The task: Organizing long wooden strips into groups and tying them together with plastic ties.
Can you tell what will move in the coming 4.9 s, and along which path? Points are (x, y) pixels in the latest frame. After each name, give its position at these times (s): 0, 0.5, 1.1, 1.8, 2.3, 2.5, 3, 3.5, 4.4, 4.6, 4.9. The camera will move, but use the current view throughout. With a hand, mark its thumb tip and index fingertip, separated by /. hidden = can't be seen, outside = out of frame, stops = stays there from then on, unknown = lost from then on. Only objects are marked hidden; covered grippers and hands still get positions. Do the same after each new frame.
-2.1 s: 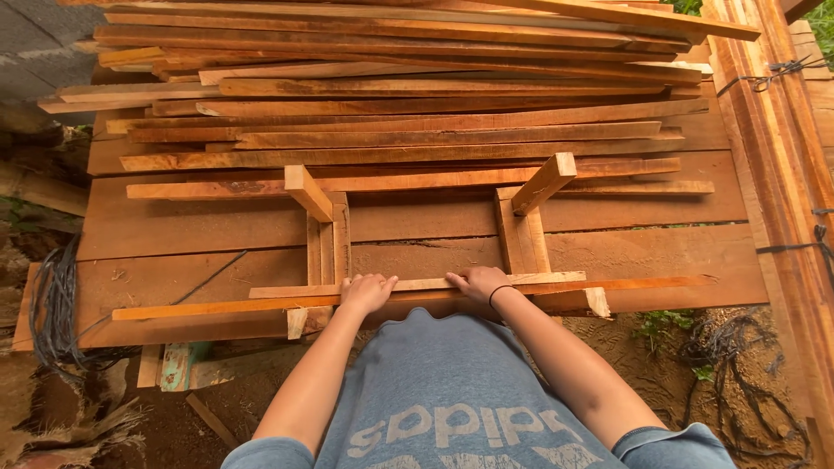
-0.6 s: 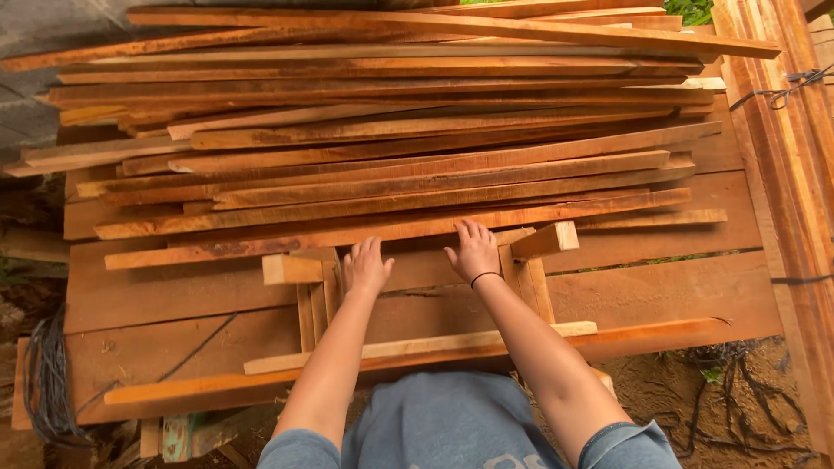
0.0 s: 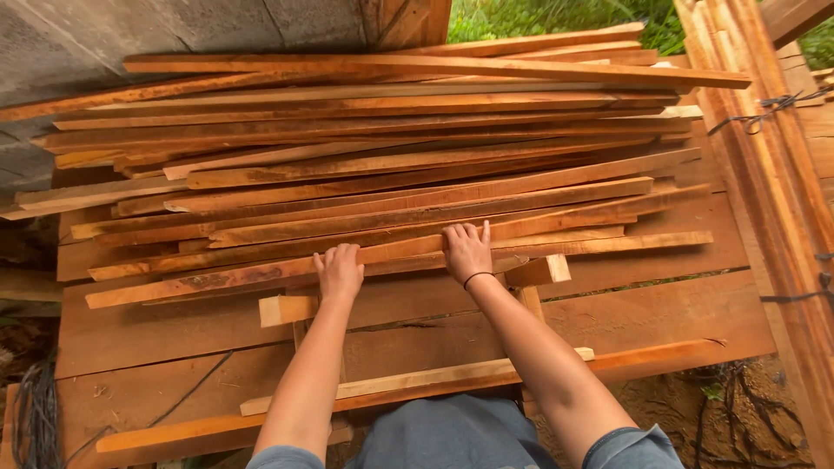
long reddish-orange wooden strip: (401, 249) (395, 236) (404, 303) (420, 315) (421, 321) (421, 325) (419, 336) (419, 357) (419, 368) (425, 363) (425, 363)
left hand: (361, 267)/(356, 248) (357, 262)/(351, 235) (377, 334)/(374, 311) (387, 330)/(386, 316) (392, 328)/(381, 312) (393, 336)/(381, 320) (388, 337)/(381, 328) (390, 363)/(377, 351) (393, 363)/(381, 361) (400, 342)/(390, 337) (395, 280)/(385, 265)
right hand: (449, 250)/(445, 233) (441, 248)/(450, 219) (449, 313)/(453, 287) (444, 322)/(454, 307) (441, 327)/(447, 307) (440, 332)/(448, 311) (444, 335)/(448, 324) (445, 357)/(457, 339) (443, 366)/(457, 353) (439, 334)/(451, 326) (435, 271)/(449, 255)

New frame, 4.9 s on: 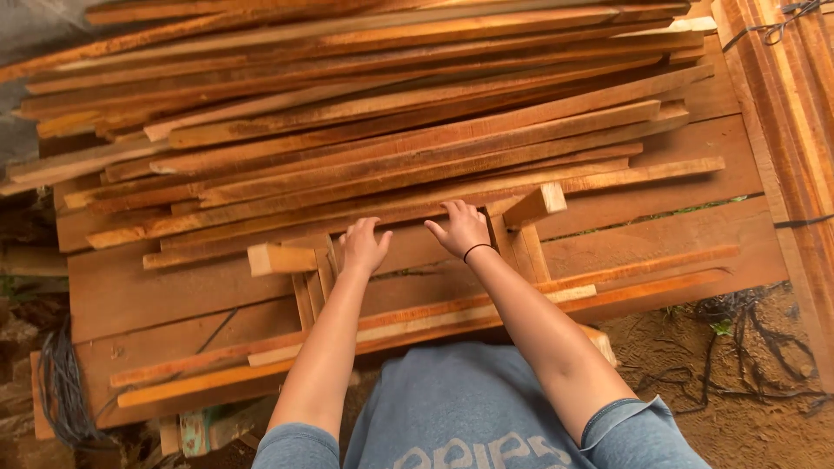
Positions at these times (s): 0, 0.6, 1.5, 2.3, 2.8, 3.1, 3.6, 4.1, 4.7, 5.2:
long tan wooden strip with dark edge: (391, 180) (402, 186) (414, 190) (416, 242) (414, 260) (409, 264) (416, 279) (410, 291) (410, 291) (410, 309)
left hand: (389, 234)/(379, 220) (365, 209)/(357, 194) (339, 210)/(339, 190) (361, 264)/(366, 247) (370, 275)/(375, 259) (380, 262)/(374, 263) (387, 291)/(380, 278) (395, 301)/(382, 287) (394, 300)/(381, 288) (391, 319)/(384, 304)
right hand: (427, 222)/(442, 206) (453, 191)/(450, 172) (469, 178)/(470, 168) (465, 243)/(465, 230) (462, 263)/(461, 247) (442, 251)/(452, 253) (447, 280)/(454, 262) (446, 294)/(457, 276) (443, 290)/(453, 269) (449, 312)/(462, 291)

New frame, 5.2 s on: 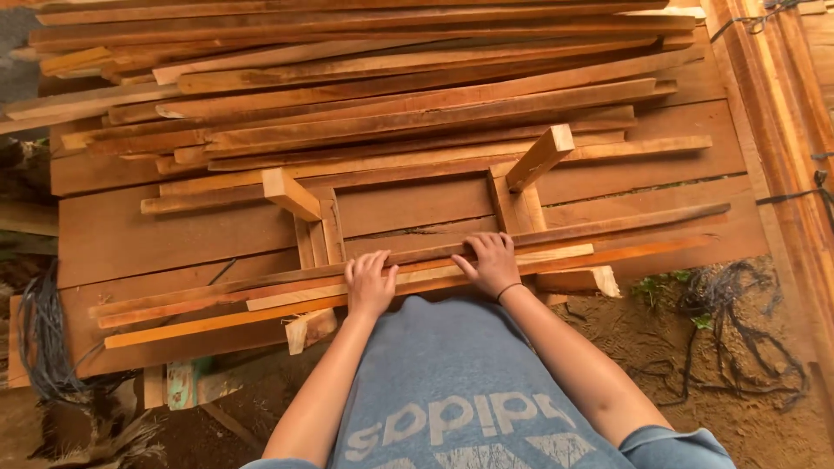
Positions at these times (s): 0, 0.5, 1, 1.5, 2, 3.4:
medium-length brown wooden strip: (433, 119) (433, 119) (433, 119) (433, 119) (419, 103) (401, 187)
left hand: (395, 266)/(388, 253) (401, 257)/(389, 248) (392, 240)/(385, 247) (381, 122)/(371, 102) (366, 125)/(361, 104) (389, 199)/(390, 185)
right hand: (453, 260)/(465, 240) (446, 265)/(462, 239) (446, 227)/(459, 223) (449, 123)/(456, 84) (454, 103)/(453, 82) (433, 191)/(436, 181)

